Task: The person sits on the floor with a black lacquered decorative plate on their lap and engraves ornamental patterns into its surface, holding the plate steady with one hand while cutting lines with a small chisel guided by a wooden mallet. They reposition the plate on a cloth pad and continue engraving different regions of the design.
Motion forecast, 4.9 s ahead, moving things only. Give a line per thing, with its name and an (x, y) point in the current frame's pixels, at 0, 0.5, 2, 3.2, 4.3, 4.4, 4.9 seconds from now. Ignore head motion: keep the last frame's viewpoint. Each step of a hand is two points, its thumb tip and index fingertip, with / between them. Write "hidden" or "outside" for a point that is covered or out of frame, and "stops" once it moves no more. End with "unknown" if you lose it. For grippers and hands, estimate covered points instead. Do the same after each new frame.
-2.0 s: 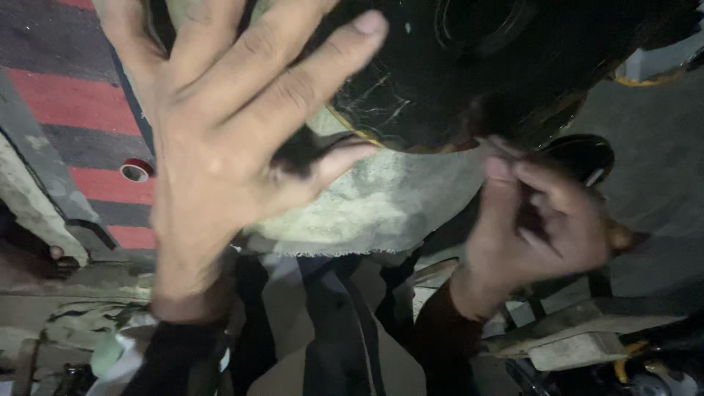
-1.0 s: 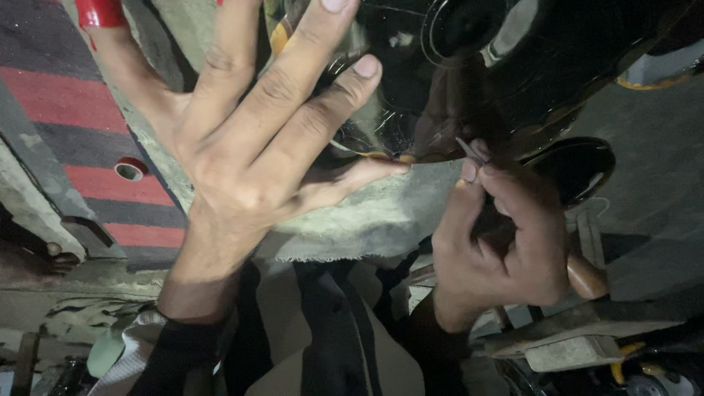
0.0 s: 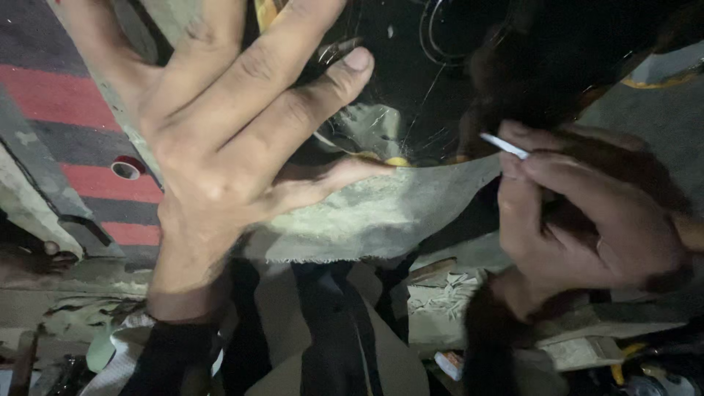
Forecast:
small engraved black plate with gold rim: (464, 26) (469, 25) (446, 107) (440, 63) (454, 56) (454, 54) (457, 48)
small chisel with wooden handle: (600, 189) (588, 180) (631, 195) (476, 209) (590, 204) (570, 216) (524, 219)
left hand: (302, 172)/(311, 84) (316, 164)/(316, 80) (332, 245)/(299, 123) (341, 197)/(290, 113) (349, 198)/(302, 123) (359, 199)/(313, 124) (351, 194)/(315, 125)
right hand: (525, 156)/(543, 149) (502, 159)/(510, 126) (588, 177)/(616, 175) (396, 158)/(396, 171) (478, 164)/(503, 160) (491, 171)/(513, 177) (473, 167)/(489, 169)

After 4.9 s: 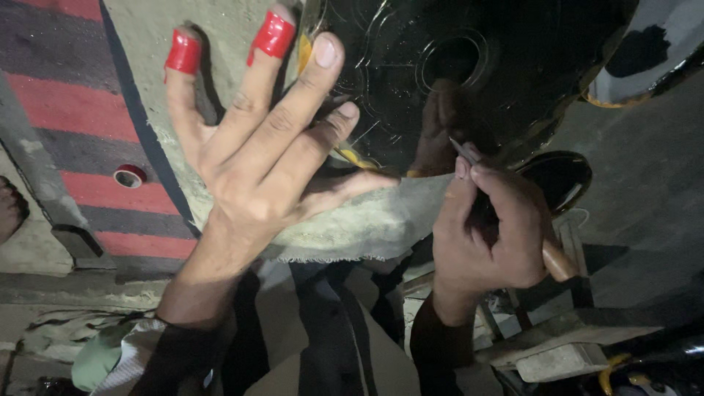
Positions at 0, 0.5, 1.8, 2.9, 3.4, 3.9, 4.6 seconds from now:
small chisel with wooden handle: (510, 206) (509, 203) (486, 225) (503, 175) (506, 168) (516, 169) (550, 204)
left hand: (365, 182)/(332, 124) (357, 174)/(325, 120) (361, 180)/(326, 123) (360, 155)/(330, 115) (367, 172)/(339, 110) (359, 173)/(337, 109) (365, 181)/(336, 119)
right hand: (466, 163)/(480, 164) (468, 159)/(476, 163) (445, 186)/(451, 183) (424, 144)/(432, 148) (425, 165)/(430, 160) (431, 172)/(438, 162) (491, 158)/(506, 166)

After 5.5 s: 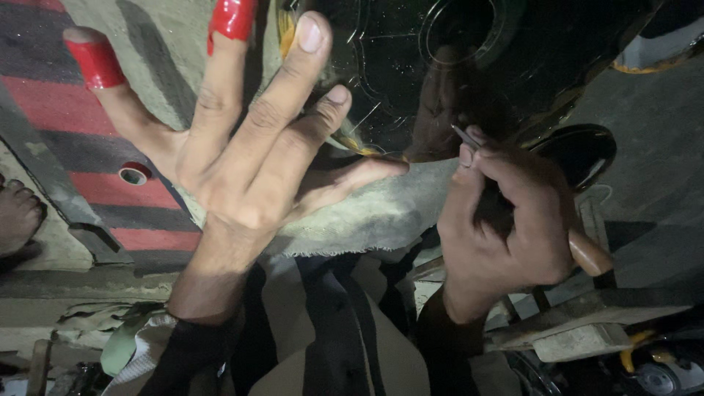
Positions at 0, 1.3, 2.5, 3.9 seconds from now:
small engraved black plate with gold rim: (460, 31) (459, 32) (455, 34) (464, 54)
small chisel with wooden handle: (528, 197) (503, 211) (493, 176) (541, 203)
left hand: (337, 165)/(314, 103) (351, 147)/(314, 106) (352, 167)/(317, 105) (381, 180)/(348, 161)
right hand: (469, 144)/(484, 149) (454, 163)/(465, 162) (412, 149)/(420, 154) (498, 178)/(507, 178)

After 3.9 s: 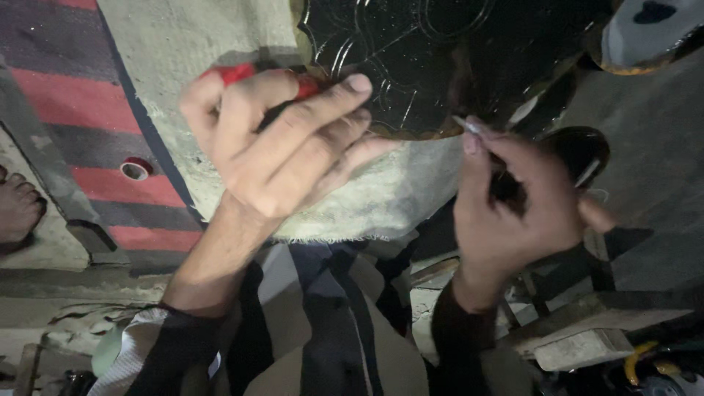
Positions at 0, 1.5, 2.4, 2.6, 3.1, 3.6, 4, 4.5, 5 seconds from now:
small engraved black plate with gold rim: (455, 11) outside outside outside outside outside outside (451, 4) (456, 28)
small chisel with wooden handle: (532, 171) (525, 175) (511, 165) (509, 165) (497, 177) (567, 164) (522, 153) (524, 152) (577, 169)
left hand: (378, 141)/(347, 120) (376, 141)/(332, 124) (369, 125)/(363, 124) (368, 119)/(359, 130) (368, 123)/(348, 143) (360, 142)/(337, 132) (363, 144)/(344, 125) (380, 147)/(365, 127) (400, 182)/(372, 170)
right hand: (491, 149)/(500, 148) (468, 149)/(491, 147) (456, 116)/(470, 117) (458, 121)/(470, 123) (445, 137)/(453, 134) (483, 129)/(499, 129) (446, 128)/(450, 131) (448, 149)/(453, 146) (484, 170)/(491, 174)

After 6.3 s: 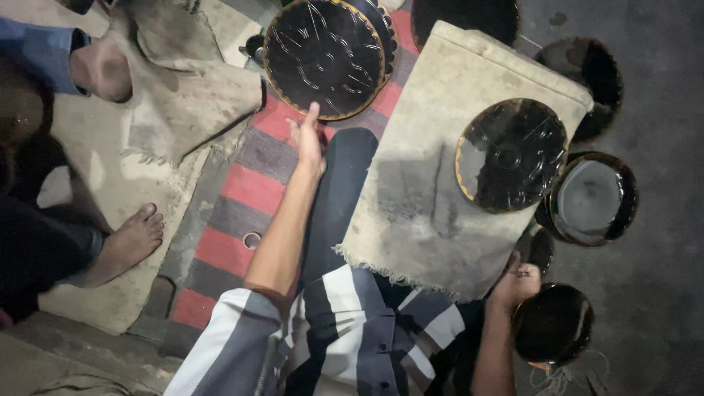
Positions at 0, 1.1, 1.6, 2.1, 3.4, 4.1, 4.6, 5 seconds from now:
small engraved black plate with gold rim: (512, 155) (512, 155) (523, 153) (514, 161) (253, 179) (271, 190) (258, 189) (258, 189)
small chisel with wooden handle: (524, 274) (556, 258) (578, 290) (549, 314) (576, 330) (583, 363) (622, 324) (665, 280)
glossy black bowl with gold rim: (552, 324) (552, 324) (552, 324) (552, 324) (552, 324) (552, 324) (558, 325) (661, 321)
left hand: (321, 61)/(300, 80) (558, 141)/(568, 75) (676, 286)/outside (623, 246)/(635, 222) (299, 187)/(291, 174) (372, 199)/(352, 173) (375, 239)/(352, 208) (370, 212)/(347, 173)
right hand: (525, 226)/(527, 254) (566, 213)/(566, 232) (589, 245)/(590, 270) (551, 279)/(554, 293) (587, 288)/(595, 305) (622, 328)/(616, 328) (593, 338)/(582, 347) outside

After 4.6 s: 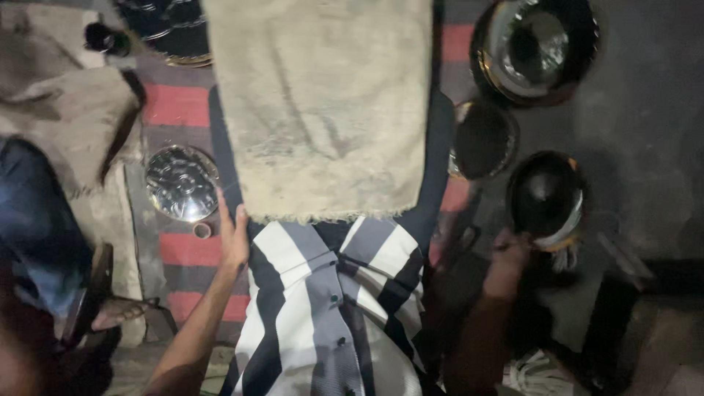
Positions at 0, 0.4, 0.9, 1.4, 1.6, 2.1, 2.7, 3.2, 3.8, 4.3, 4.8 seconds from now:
small chisel with wooden handle: (518, 180) (519, 108) outside outside outside outside outside outside outside outside outside
glossy black bowl with gold rim: (547, 200) (653, 152) outside (388, 33) (394, 36) (406, 35) (418, 37) (416, 43) (422, 41) stops
left hand: (244, 191)/(215, 168) (208, 166)/(167, 135) (233, 60)/(194, 10) (252, 27)/outside (253, 20)/outside (252, 14)/(234, 0) (265, 19)/outside (262, 19)/outside (256, 22)/(235, 9) stops
right hand: (541, 203)/(529, 218) (700, 238)/(672, 244) outside outside outside outside outside outside outside outside outside

